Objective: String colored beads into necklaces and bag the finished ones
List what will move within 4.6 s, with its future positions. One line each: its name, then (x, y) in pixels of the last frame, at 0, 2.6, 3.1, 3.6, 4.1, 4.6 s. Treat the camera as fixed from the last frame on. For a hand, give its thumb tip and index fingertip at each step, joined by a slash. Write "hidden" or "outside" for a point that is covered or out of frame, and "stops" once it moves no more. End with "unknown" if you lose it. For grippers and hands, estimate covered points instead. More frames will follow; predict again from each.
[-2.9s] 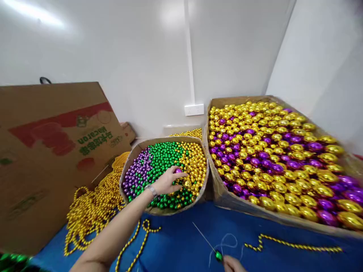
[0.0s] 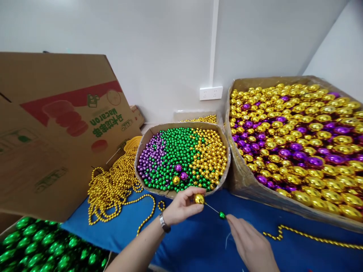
long beading needle with thread: (213, 209) hidden hidden (203, 206) (202, 204) (207, 217)
small green bead: (222, 215) hidden hidden (218, 222) (217, 221) (222, 228)
medium gold bead: (199, 199) hidden hidden (209, 212) (208, 210) (214, 223)
small purple bead: hidden hidden hidden hidden (191, 190) (207, 218)
left hand: (202, 205)/(205, 191) (165, 165)/(167, 164) (175, 177)/(178, 174) (177, 174)/(179, 172) (190, 188)/(191, 185) (202, 212)/(203, 212)

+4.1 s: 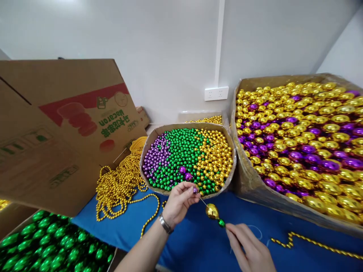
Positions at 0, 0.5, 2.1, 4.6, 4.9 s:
long beading needle with thread: (206, 205) (211, 219) (177, 254) hidden hidden
small green bead: (222, 223) (226, 231) (218, 266) hidden hidden
medium gold bead: (212, 212) (219, 224) (231, 254) stops
small purple bead: (195, 190) (211, 220) hidden hidden hidden
large green bead: hidden hidden (134, 244) (188, 235) (187, 228)
left hand: (194, 188)/(195, 186) (206, 213)/(207, 213) (125, 244)/(134, 228) (190, 245)/(184, 221) (190, 238)/(184, 215)
right hand: (231, 234)/(224, 224) (232, 234)/(226, 225) outside/(193, 269) unknown

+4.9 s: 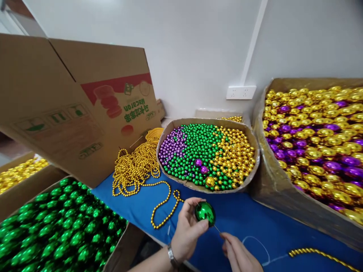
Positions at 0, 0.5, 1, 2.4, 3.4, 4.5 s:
long beading needle with thread: hidden hidden (237, 204) (228, 216) (223, 210) (223, 217)
large green bead: (205, 214) (224, 218) (244, 221) (230, 229) (230, 242) (230, 242)
medium purple bead: (204, 170) (204, 170) (204, 170) (204, 170) (201, 187) (208, 199)
left hand: (209, 223)/(201, 202) (228, 179)/(233, 174) (234, 175)/(235, 174) (224, 202)/(225, 203) (207, 189)/(206, 180) (217, 209)/(212, 193)

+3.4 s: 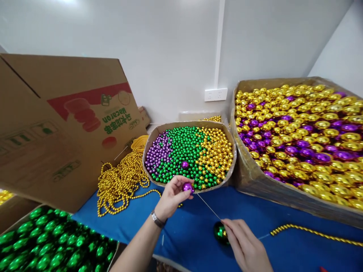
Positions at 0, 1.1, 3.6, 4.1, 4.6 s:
long beading needle with thread: (209, 208) (210, 215) hidden hidden (202, 209)
medium purple bead: (188, 189) (195, 199) hidden hidden (210, 220)
left hand: (191, 191)/(190, 182) (202, 208)/(197, 193) (160, 174)/(165, 168) (180, 165)/(184, 161) (178, 178)/(181, 175)

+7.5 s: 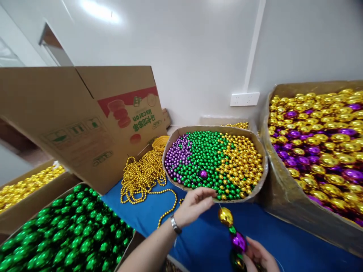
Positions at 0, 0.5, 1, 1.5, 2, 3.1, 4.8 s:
large green bead: hidden hidden (234, 257) (236, 262) (233, 256) (244, 245) (253, 235)
medium purple bead: hidden hidden (233, 239) (233, 242) (231, 238) (233, 237) (229, 227)
medium gold bead: hidden hidden (217, 213) (215, 214) (214, 217) (235, 226) hidden
small purple bead: hidden hidden (198, 182) (208, 199) (210, 209) hidden (233, 250)
left hand: (213, 201)/(216, 192) (178, 164)/(181, 162) (198, 181)/(199, 177) (208, 198)/(210, 195) (212, 207)/(212, 203) (233, 189)/(230, 190) (227, 256)/(240, 249)

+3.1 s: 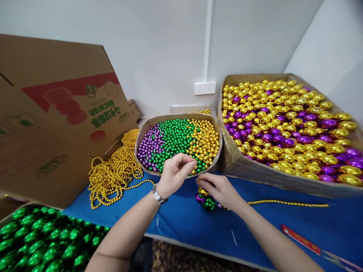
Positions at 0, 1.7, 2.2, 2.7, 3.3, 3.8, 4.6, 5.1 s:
long beading needle with thread: hidden hidden hidden (235, 191) (200, 214) (197, 220) (203, 224) (209, 223)
large green bead: (209, 202) (216, 193) stops
medium gold bead: (202, 191) hidden (198, 204) stops
large green bead: hidden hidden hidden hidden (172, 197) (174, 205) (187, 214) (195, 212)
left hand: (195, 161)/(194, 162) (199, 216)/(208, 206) (105, 240)/(102, 241) (109, 230)/(100, 227) (165, 194)/(173, 187) (171, 203)/(175, 193) (189, 217)/(190, 200) (198, 222)/(197, 198)

